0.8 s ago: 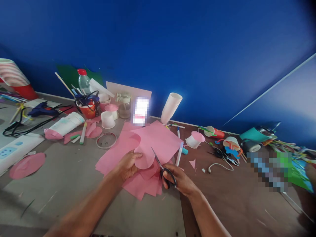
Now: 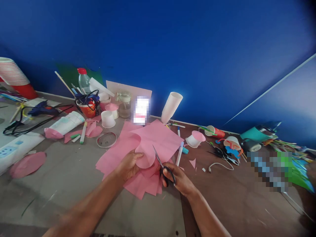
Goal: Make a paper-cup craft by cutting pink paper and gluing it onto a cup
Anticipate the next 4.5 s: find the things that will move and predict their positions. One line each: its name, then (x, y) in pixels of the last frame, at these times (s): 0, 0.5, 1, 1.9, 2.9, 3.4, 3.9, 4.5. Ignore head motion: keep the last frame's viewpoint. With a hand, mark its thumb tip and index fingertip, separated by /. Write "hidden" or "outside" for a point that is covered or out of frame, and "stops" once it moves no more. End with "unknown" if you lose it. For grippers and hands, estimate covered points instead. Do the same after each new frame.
right hand: (163, 169)/(158, 174) (163, 169)/(161, 177) (164, 168)/(162, 177) (163, 169)/(161, 177) (162, 171)/(160, 178) (161, 174)/(159, 179) stops

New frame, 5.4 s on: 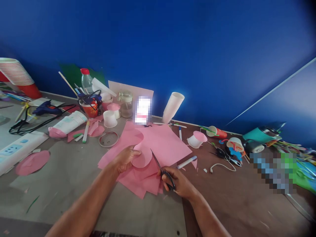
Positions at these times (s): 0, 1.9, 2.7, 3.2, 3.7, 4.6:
black-handled scissors: (162, 172) (160, 172) (165, 173) (161, 179) (159, 179) (168, 174)
pink paper circle: (142, 156) hidden (139, 148) (138, 146) (138, 145) hidden
right hand: (163, 176)/(158, 179) (152, 172)/(153, 173) (163, 178)/(162, 182) (158, 190)/(160, 188) (158, 189)/(158, 188) (174, 182)/(162, 180)

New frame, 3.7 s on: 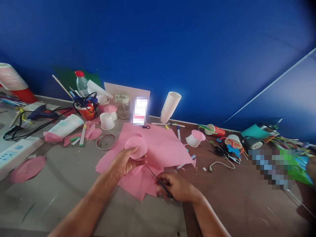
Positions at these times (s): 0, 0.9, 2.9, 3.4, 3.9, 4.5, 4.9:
black-handled scissors: (159, 180) (166, 175) (159, 166) stops
pink paper sheet with cutout: (163, 147) hidden hidden (170, 151) stops
pink paper circle: (136, 147) hidden hidden (143, 153) stops
right hand: (157, 190)/(157, 189) (173, 183)/(161, 181) (161, 173)/(153, 169) stops

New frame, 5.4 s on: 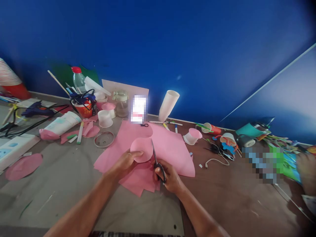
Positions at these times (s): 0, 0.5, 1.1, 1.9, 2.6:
black-handled scissors: (157, 163) (156, 162) (154, 164) (154, 164) (170, 175)
left hand: (144, 152)/(146, 150) (143, 147)/(147, 149) (140, 144)/(142, 145) (139, 143)/(140, 143) (135, 142)/(138, 140)
right hand: (156, 168)/(151, 167) (155, 168)/(151, 166) (152, 169)/(149, 167) (153, 170)/(149, 167) (168, 186)/(166, 182)

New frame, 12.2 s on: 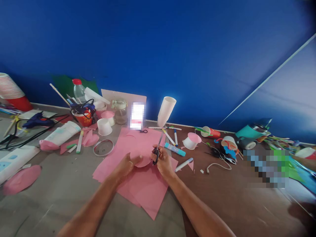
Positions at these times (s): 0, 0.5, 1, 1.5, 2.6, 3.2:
pink paper circle: (141, 156) (148, 154) (145, 152) (144, 152) (138, 150) (140, 155)
left hand: (146, 158)/(146, 153) (147, 156)/(146, 156) (139, 150)/(134, 154) (139, 150)/(136, 151) (135, 150)/(131, 142) unknown
right hand: (150, 153)/(153, 147) (154, 150)/(157, 146) (153, 152)/(154, 147) (153, 152)/(154, 150) (155, 156)/(157, 146) (163, 150)/(157, 148)

